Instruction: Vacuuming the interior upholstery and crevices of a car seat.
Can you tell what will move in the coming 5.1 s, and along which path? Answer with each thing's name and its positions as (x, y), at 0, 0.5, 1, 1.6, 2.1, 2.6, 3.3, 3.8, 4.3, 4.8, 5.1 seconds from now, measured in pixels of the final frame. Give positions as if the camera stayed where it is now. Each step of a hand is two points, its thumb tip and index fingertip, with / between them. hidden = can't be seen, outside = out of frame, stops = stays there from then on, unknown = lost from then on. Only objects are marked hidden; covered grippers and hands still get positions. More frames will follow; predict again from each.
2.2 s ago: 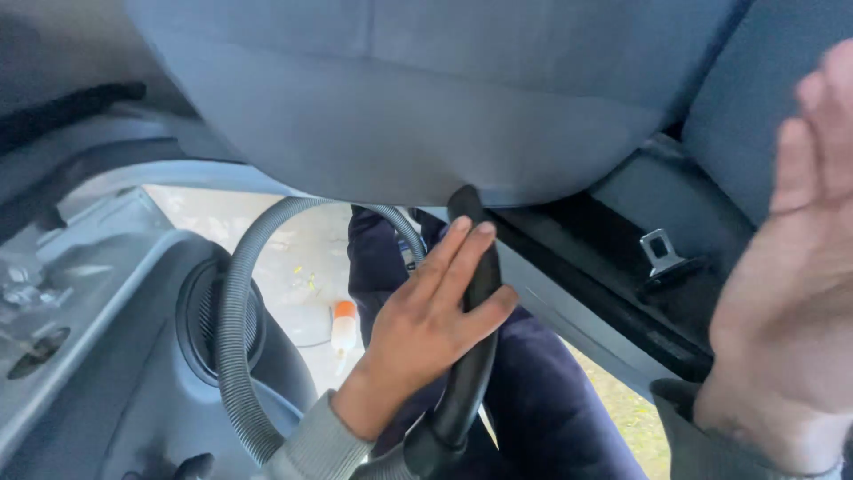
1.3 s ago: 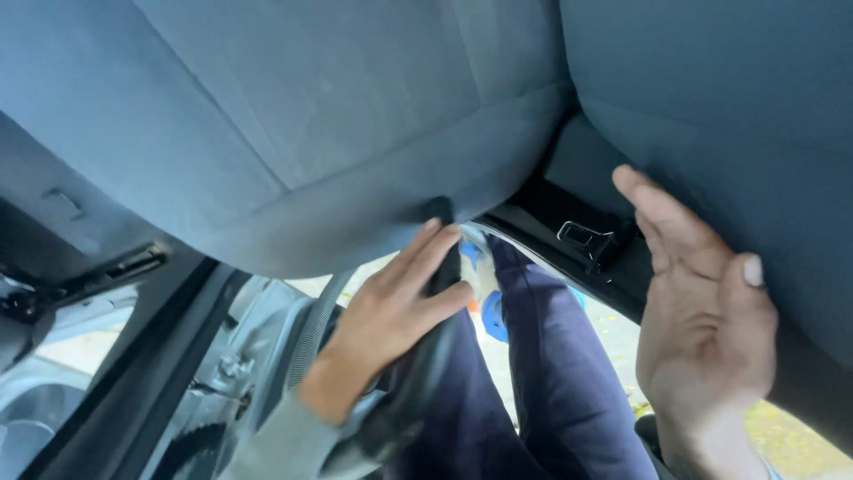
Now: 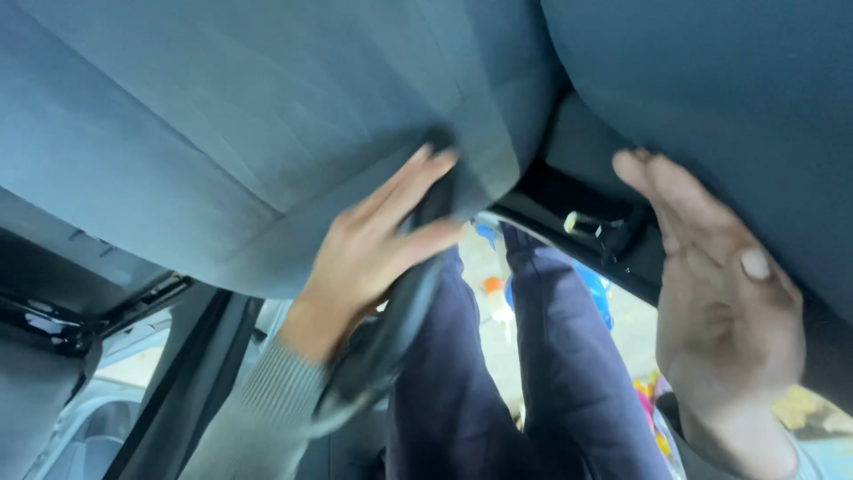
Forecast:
black vacuum nozzle with grey ribbed hose: (413, 296) (480, 250) (529, 261) (427, 332) (453, 338) (514, 309) (468, 369) (542, 329) (579, 319) (462, 346) (533, 313)
left hand: (441, 229)/(458, 232) (489, 188)/(522, 181) (542, 192)/(572, 183) (441, 260)/(458, 263) (495, 265)/(499, 251) (521, 252)/(537, 246) (478, 294)/(447, 275) (554, 264)/(540, 255) (566, 254)/(577, 231) (437, 279)/(436, 252) (501, 231)/(506, 201)

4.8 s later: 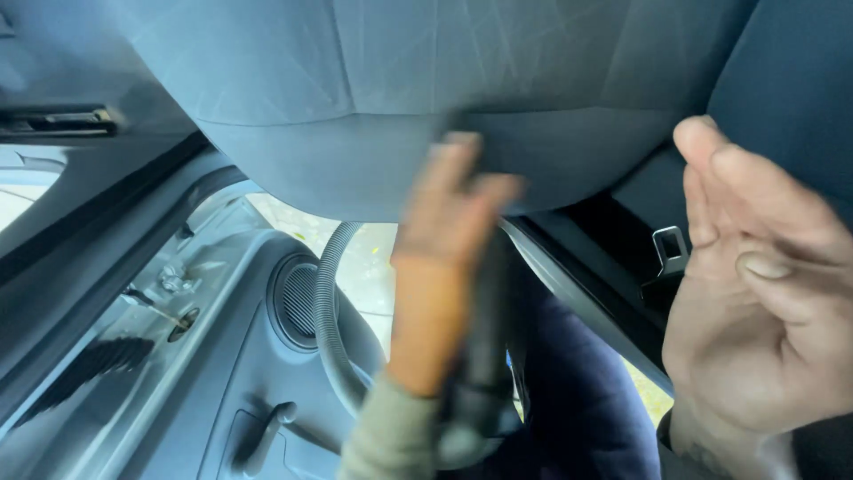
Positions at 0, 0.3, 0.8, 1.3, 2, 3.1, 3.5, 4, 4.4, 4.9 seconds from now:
black vacuum nozzle with grey ribbed hose: (488, 300) (585, 287) (443, 311) (413, 302) (501, 305) (531, 321) (516, 336) (432, 340) (200, 291) (212, 281)
left hand: (487, 216)/(509, 179) (585, 187)/(617, 149) (439, 212)/(454, 179) (413, 225)/(411, 204) (499, 238)/(507, 207) (542, 265)/(551, 257) (533, 276)/(538, 273) (446, 270)/(444, 270) (191, 196)/(148, 193) (201, 186)/(164, 165)
right hand: (782, 263)/(716, 248) (764, 253)/(727, 178) (740, 235)/(707, 164) (766, 270)/(674, 163) (688, 253)/(620, 168) (556, 277)/(548, 197) (552, 202)/(556, 125) (379, 254)/(389, 167) (385, 273)/(381, 161) (422, 203)/(411, 125)

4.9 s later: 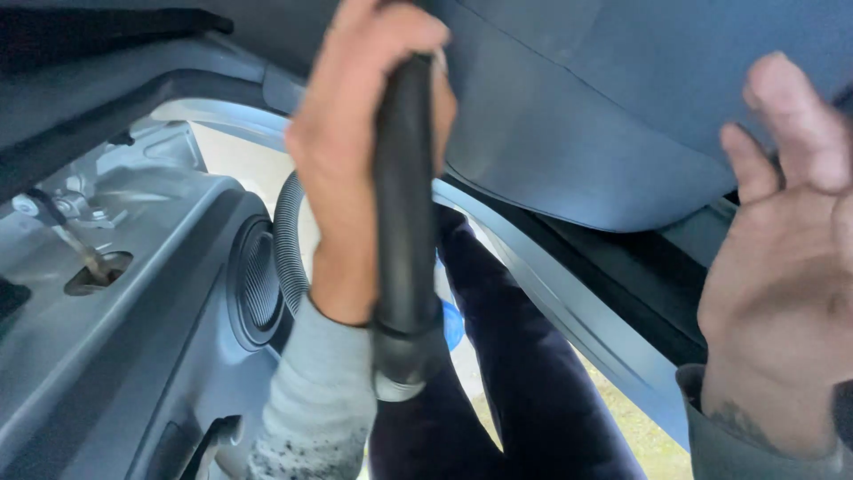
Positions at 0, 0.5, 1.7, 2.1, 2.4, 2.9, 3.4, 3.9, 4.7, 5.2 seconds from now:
black vacuum nozzle with grey ribbed hose: (405, 213) (619, 280) (621, 106) (602, 82) outside outside outside outside outside outside
left hand: (451, 108)/(459, 70) (611, 191)/(657, 164) outside outside outside outside outside outside outside unknown
right hand: (830, 235)/(799, 164) outside outside outside outside outside unknown

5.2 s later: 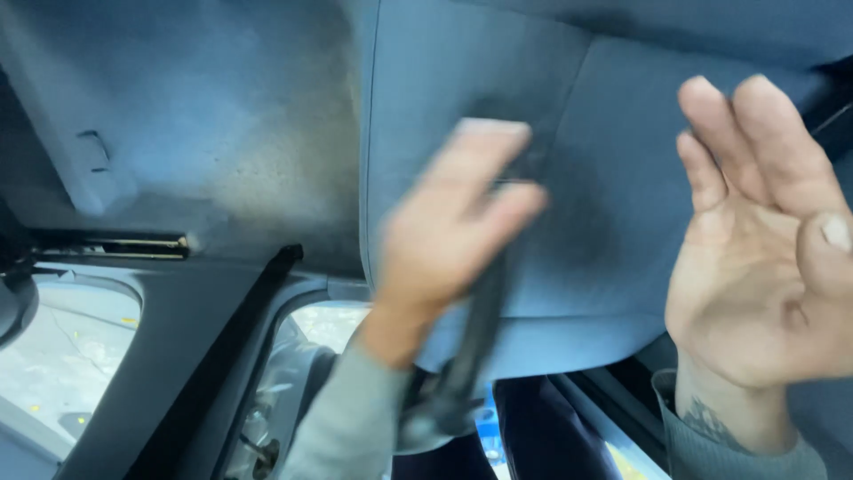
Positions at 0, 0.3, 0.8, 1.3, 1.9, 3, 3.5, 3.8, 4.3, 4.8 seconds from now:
black vacuum nozzle with grey ribbed hose: (486, 296) (583, 276) (547, 240) (382, 394) (417, 398) (420, 413) (447, 412) (503, 250) (488, 302) (532, 327)
left hand: (533, 205)/(522, 159) (596, 187)/(618, 177) (569, 137)/(604, 108) (408, 316)/(390, 322) (429, 316)/(426, 316) (430, 319)/(435, 304) (446, 307)/(471, 286) (531, 177)/(554, 155) (524, 198)/(540, 182) (571, 228)/(592, 220)
right hand: (818, 233)/(758, 141) outside/(795, 115) outside/(801, 118) (811, 228)/(760, 142) outside/(817, 208) unknown

